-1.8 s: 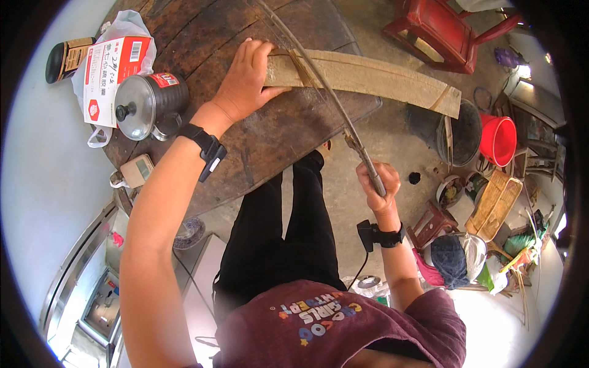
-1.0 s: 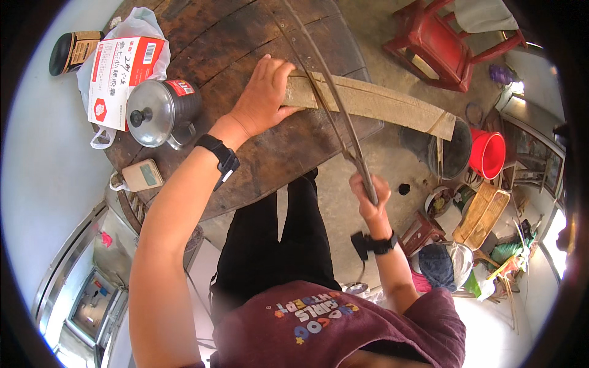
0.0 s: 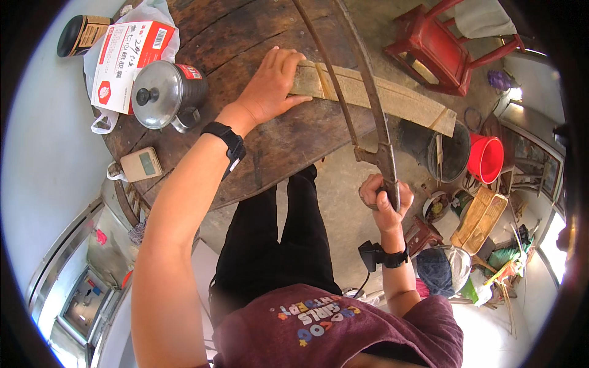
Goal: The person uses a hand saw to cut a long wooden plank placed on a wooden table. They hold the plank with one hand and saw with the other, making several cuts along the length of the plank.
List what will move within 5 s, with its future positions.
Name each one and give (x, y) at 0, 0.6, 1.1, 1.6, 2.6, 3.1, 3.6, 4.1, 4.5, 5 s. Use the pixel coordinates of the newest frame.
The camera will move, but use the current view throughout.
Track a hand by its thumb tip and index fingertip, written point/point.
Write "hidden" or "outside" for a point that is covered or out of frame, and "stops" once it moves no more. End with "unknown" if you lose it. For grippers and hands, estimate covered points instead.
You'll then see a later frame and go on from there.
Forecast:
rusty metal hacksaw: (371, 90) (366, 86) (365, 86) (350, 88) (344, 89) (337, 92) (318, 92) (304, 92) (298, 87) (290, 85)
left hand: (305, 96)/(302, 55) (306, 96)/(304, 57) (305, 97)/(305, 56) (305, 97)/(304, 56) (307, 99)/(306, 56) (305, 99)/(305, 57) (301, 101)/(299, 59) (297, 103)/(294, 60) stops
right hand: (379, 195)/(373, 195) (373, 186)/(369, 189) (368, 184)/(368, 187) (357, 183)/(362, 184) (359, 176)/(362, 173) (354, 184)/(360, 179) (344, 192)/(354, 185) (337, 194)/(348, 187) (341, 190)/(352, 183) (344, 180)/(353, 176)

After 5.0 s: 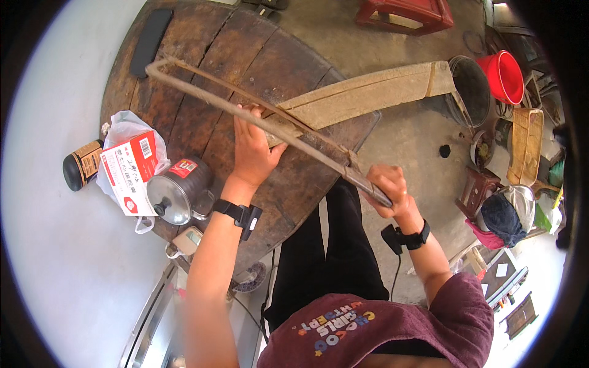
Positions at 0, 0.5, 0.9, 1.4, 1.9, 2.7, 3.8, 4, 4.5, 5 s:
rusty metal hacksaw: (271, 130) (278, 139) (322, 115) (345, 89) (343, 100) (347, 98) (352, 56) (381, 29) (400, 28) (452, 23)
long notched wooden plank: (355, 96) (356, 91) (352, 93) (347, 92) (349, 88) (354, 81) (349, 63) (345, 60) (351, 77) (337, 109)
left hand: (286, 139)/(260, 107) (283, 140)/(257, 107) (289, 134)/(264, 101) (292, 126)/(269, 95) (287, 126)/(268, 99) (284, 129)/(264, 89) (283, 87)/(267, 48) (281, 82)/(269, 41) (265, 66)/(282, 28) (266, 80)/(285, 47)
right hand: (363, 193)/(368, 186) (372, 206)/(379, 196) (389, 204)/(394, 197) (398, 194)/(403, 190) (398, 196)/(400, 189) (406, 203)/(410, 202) (425, 182)/(427, 186) (445, 156)/(440, 163) (450, 144)/(442, 153) (468, 124)/(461, 130)

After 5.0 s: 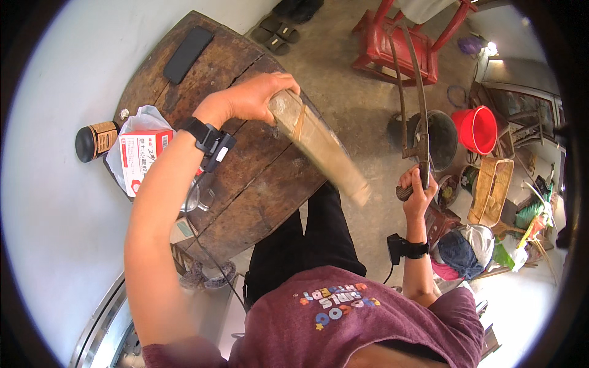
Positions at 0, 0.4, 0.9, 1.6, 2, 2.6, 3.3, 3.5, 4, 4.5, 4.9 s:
rusty metal hacksaw: (421, 94) (412, 112) (408, 104) (409, 113) (412, 113) (414, 112) (398, 119) (395, 121) (400, 116) (378, 124) (355, 126)
long notched wooden plank: (319, 147) (304, 165) (303, 156) (293, 153) (307, 154) (310, 151) (292, 161) (292, 160) (299, 155) stops
left hand: (275, 117)/(294, 96) (286, 95)/(327, 91) (323, 181)/(286, 145) (292, 168)/(295, 133) (312, 174)/(294, 140) (313, 163)/(297, 138) (297, 173)/(292, 137) (303, 168)/(296, 134) (318, 163)/(315, 131) (332, 161)/(314, 132) (331, 159)/(314, 132)
right hand: (414, 169)/(409, 172) (406, 183)/(401, 186) (413, 171)/(410, 177) (411, 172)/(407, 179) (413, 172)/(408, 179) (413, 172)/(410, 178) (403, 179)/(401, 186) (406, 183)/(403, 190) (417, 194)/(412, 199) (406, 201)/(401, 204) (391, 203)/(391, 204)

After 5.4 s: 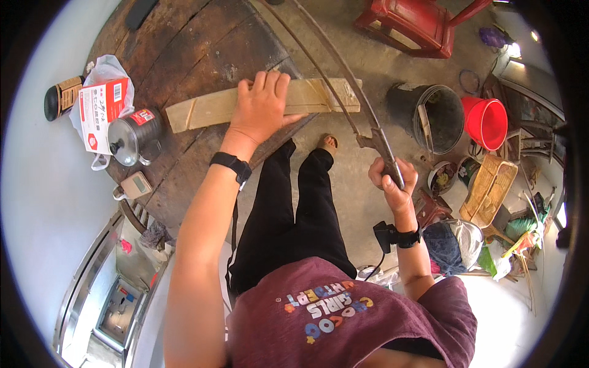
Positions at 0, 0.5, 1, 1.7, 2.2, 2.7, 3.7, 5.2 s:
rusty metal hacksaw: (352, 83) (351, 84) (338, 89) (350, 97) (348, 96) (346, 82) (350, 80) (352, 86)
right hand: (383, 177)/(380, 178) (376, 169)/(373, 173) (363, 174)/(365, 170) (365, 187)/(366, 187) (375, 185)/(379, 189) (366, 169)/(369, 173) (366, 170)/(365, 174) (355, 174)/(358, 177)

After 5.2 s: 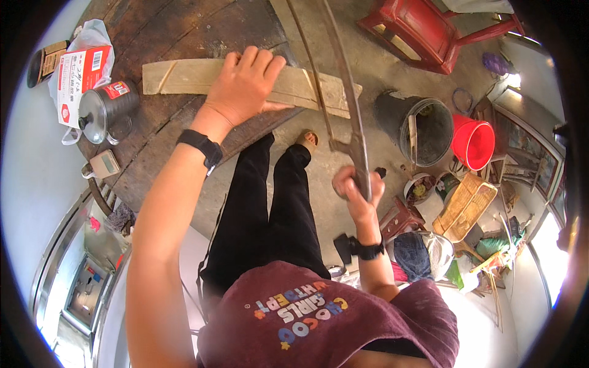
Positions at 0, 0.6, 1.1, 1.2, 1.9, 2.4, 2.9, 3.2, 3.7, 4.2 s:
rusty metal hacksaw: (349, 85) (334, 102) (343, 103) (343, 100) (342, 103) (346, 105) (328, 98) (300, 93) (296, 96) (301, 98)
left hand: (282, 103)/(275, 61) (279, 100)/(277, 58) (282, 99)/(275, 58) (283, 99)/(275, 58) (285, 93)/(279, 55) (287, 93)/(281, 53) (288, 96)/(278, 58) (281, 98)/(272, 59) (271, 97)/(277, 53) (277, 93)/(274, 53)
right hand: (338, 179)/(340, 182) (332, 194)/(338, 191) (334, 194)/(340, 192) (338, 194)/(343, 193) (331, 196)/(339, 194) (333, 198)/(340, 195) (329, 198)/(340, 196) (319, 193)/(331, 193) (320, 195)/(330, 195) (321, 201)/(331, 198)

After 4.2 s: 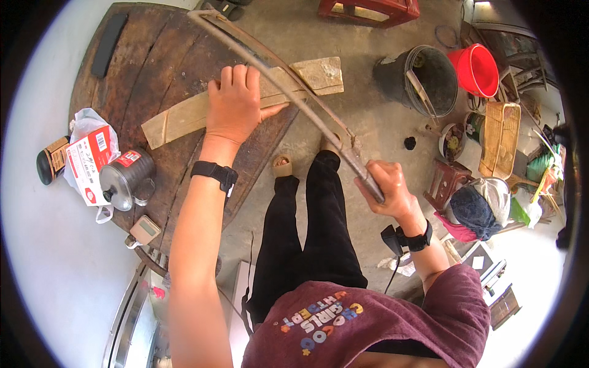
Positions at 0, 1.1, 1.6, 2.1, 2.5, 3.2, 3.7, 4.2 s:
rusty metal hacksaw: (294, 99) (325, 101) (343, 88) (350, 77) (337, 62) (336, 72) (331, 80) (290, 84)
right hand: (358, 187)/(365, 180) (363, 186)/(376, 190) (373, 179)/(379, 181) (373, 164)/(374, 177) (357, 144)/(361, 156) (353, 161)/(361, 162) (361, 168)/(366, 167) (335, 160)/(346, 155)

